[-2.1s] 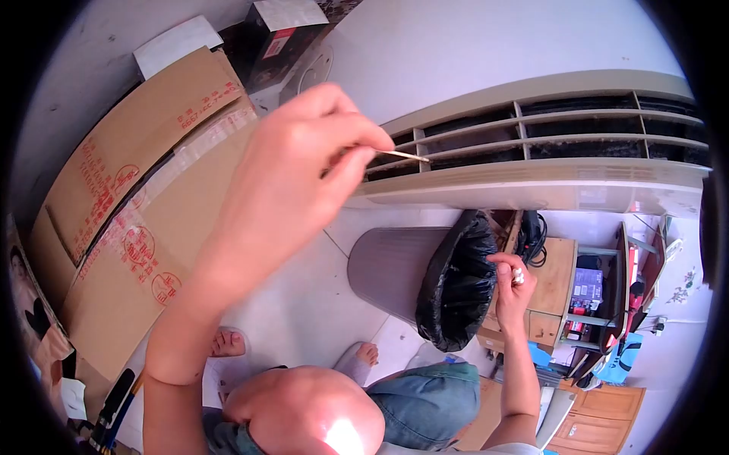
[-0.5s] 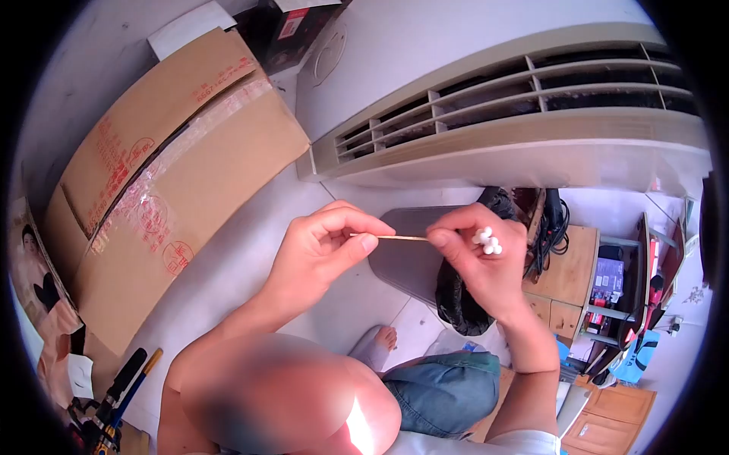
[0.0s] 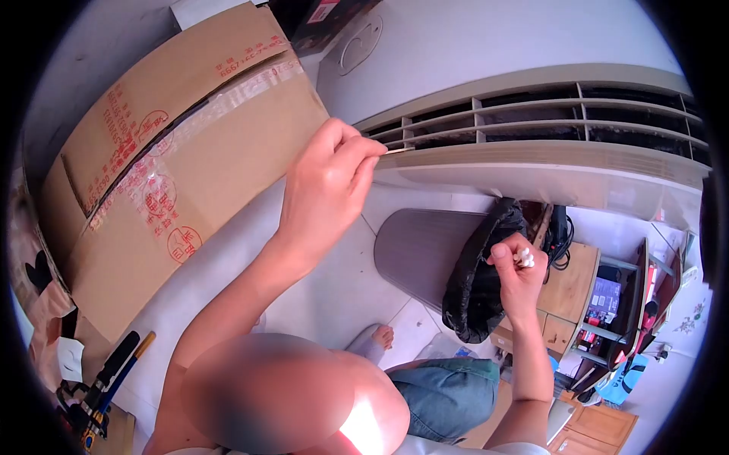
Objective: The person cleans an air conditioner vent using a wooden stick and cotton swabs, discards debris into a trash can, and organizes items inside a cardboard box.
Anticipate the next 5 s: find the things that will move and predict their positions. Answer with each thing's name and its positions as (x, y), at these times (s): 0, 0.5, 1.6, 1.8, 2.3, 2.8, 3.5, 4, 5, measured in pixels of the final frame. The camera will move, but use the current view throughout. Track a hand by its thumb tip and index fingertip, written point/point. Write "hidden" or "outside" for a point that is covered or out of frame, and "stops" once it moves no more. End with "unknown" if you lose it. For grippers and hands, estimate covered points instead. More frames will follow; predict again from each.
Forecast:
thin wooden stick: (398, 150) (418, 139) (497, 277) (460, 258) (351, 161) (353, 160) (389, 143) (365, 185) (403, 142)
bunch of cotton swabs: (524, 258) (528, 265) (542, 288) (530, 277) (503, 271) (506, 262) (503, 268) (506, 270) (537, 267)
left hand: (369, 158)/(378, 150) (390, 137)/(388, 139) (470, 267)/(494, 263) (427, 253)/(441, 247) (339, 181)/(342, 175) (338, 171)/(337, 166) (374, 151)/(370, 147) (335, 194)/(337, 190) (366, 144)/(377, 136)
right hand: (490, 243)/(495, 257) (497, 248)/(498, 263) (502, 281)/(505, 270) (505, 270)/(507, 274) (490, 274)/(494, 264) (494, 261)/(495, 256) (488, 266)/(490, 262) (484, 264)/(485, 260) (515, 253)/(509, 271)

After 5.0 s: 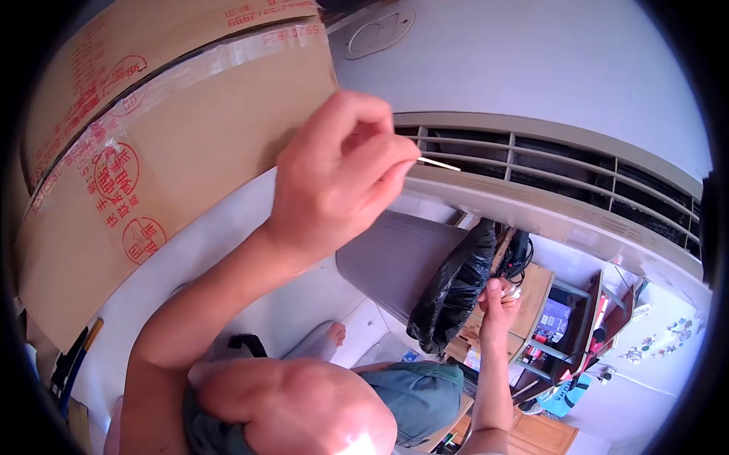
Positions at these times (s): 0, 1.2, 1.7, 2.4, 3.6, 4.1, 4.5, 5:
thin wooden stick: (436, 163) hidden hidden hidden hidden (585, 177) (567, 168) hidden
left hand: (389, 153)/(411, 150) (546, 164)/(562, 161) (526, 182)/(522, 188) (559, 152)/(577, 153) (561, 159)/(574, 160) (545, 164)/(550, 156) (535, 147)/(536, 144) (540, 189)/(551, 194)

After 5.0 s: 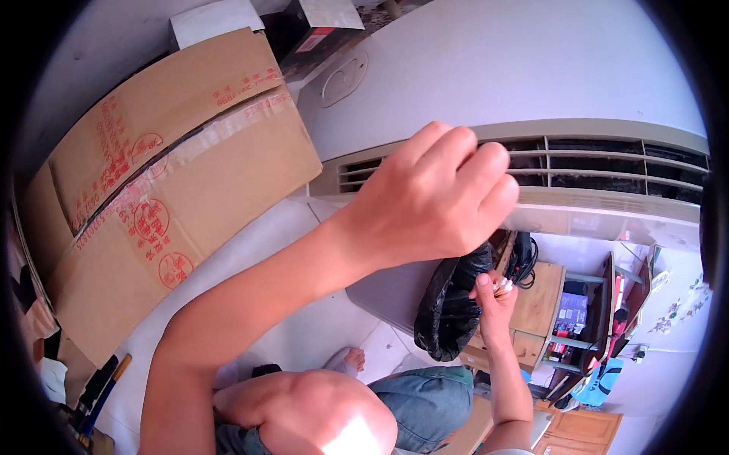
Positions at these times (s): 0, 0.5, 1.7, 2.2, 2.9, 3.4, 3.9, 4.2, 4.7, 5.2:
thin wooden stick: hidden hidden hidden (510, 167) (461, 172) (460, 164) (481, 165) (485, 162) (494, 171) (468, 267)
bunch of cotton swabs: (503, 287) (500, 282) (506, 281) (503, 284) (506, 283) (508, 284) (507, 283) (508, 284) (507, 283) (530, 274)
gray dust clump: hidden hidden hidden hidden hidden hidden (498, 154) (500, 154) (519, 165) (498, 260)
left hand: (473, 185)/(476, 186) (443, 163)/(437, 162) (448, 172)/(452, 166) (470, 173)/(477, 182) (416, 177)/(425, 180) (436, 171)/(422, 169) (458, 167)/(433, 178) (465, 163)/(443, 172) (463, 175)/(452, 181) (446, 273)/(435, 258)
right hand: (481, 273)/(477, 293) (477, 271)/(473, 293) (478, 268)/(472, 292) (475, 271)/(471, 295) (477, 269)/(472, 292) (479, 270)/(473, 293) (477, 270)/(472, 294) (478, 270)/(472, 293) (479, 270)/(473, 293) (512, 291)/(475, 237)

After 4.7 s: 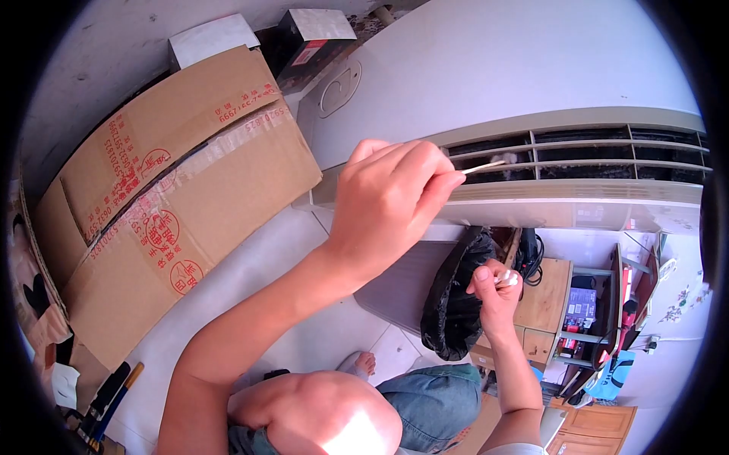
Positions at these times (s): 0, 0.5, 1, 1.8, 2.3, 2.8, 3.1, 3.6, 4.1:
thin wooden stick: (481, 168) (462, 263) (424, 191) (463, 178) (474, 179) (485, 180) (491, 180) (498, 178) (507, 166)
bunch of cotton swabs: (507, 279) (525, 267) (483, 311) (487, 298) stops
gray dust clump: (505, 160) (491, 254) hidden hidden hidden hidden hidden hidden hidden
left hand: (451, 174)/(440, 181) (441, 270)/(428, 255) (388, 201)/(388, 201) (434, 196)/(432, 196) (451, 196)/(452, 194) (474, 191)/(476, 191) (463, 192)/(454, 209) (470, 184)/(461, 189) (480, 189)/(471, 196)
right hand: (477, 267)/(474, 290) (505, 283)/(470, 235) (470, 310)/(472, 311) (467, 296)/(465, 289) (466, 291)/(462, 286) stops

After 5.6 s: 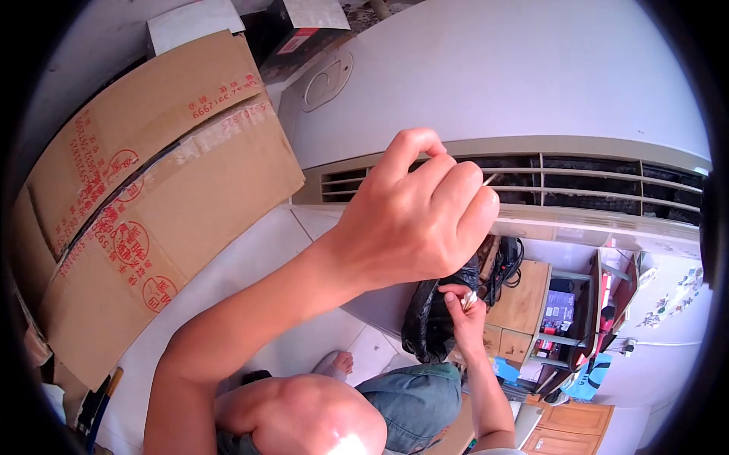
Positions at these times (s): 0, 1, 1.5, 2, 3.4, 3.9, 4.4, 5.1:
thin wooden stick: (490, 180) (403, 307) (387, 197) (412, 200) hidden (351, 181) (372, 189) (403, 200)
bunch of cotton swabs: (468, 300) (500, 304) (456, 317) (451, 310) stops
left hand: (471, 193)/(463, 202) (372, 299)/(372, 301) (362, 200)/(357, 200) (386, 201)/(389, 198) (349, 214)/(354, 204) (344, 207)/(343, 206) (370, 196)/(351, 210) (377, 207)/(377, 225)
right hand: (446, 292)/(440, 290) (467, 300)/(465, 303) (442, 323)/(444, 309) (437, 312)/(436, 304) (437, 309)/(435, 302) (434, 306)/(434, 301) stops

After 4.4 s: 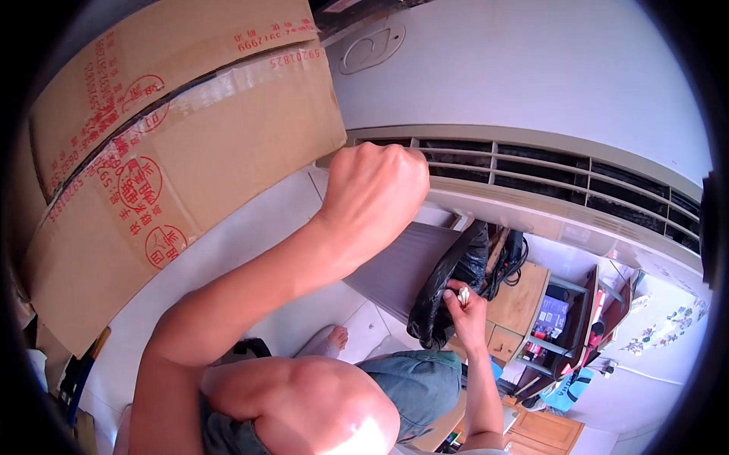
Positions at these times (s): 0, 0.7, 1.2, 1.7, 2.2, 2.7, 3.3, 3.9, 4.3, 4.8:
thin wooden stick: (423, 159) (453, 176) (408, 165) (437, 164) (468, 164) (427, 167) (437, 172) (446, 176) (418, 203) (373, 171)
bunch of cotton swabs: (464, 296) (464, 293) (462, 293) (465, 296) (468, 293) (480, 294) (485, 292) (480, 292) (487, 291) (491, 294)
left hand: (414, 167)/(392, 179) (427, 178)/(420, 198) (382, 176)/(366, 186) (442, 153)/(420, 162) (441, 160)/(427, 170) (391, 172)/(384, 184) (417, 172)/(396, 181) (416, 180)/(408, 188) (376, 206)/(374, 215) (349, 186)/(339, 199)
right hand: (446, 291)/(446, 285) (446, 288)/(446, 284) (445, 288)/(445, 282) (448, 290)/(447, 284) (449, 287)/(449, 283) (462, 283)/(457, 284) (465, 280)/(459, 282) stops

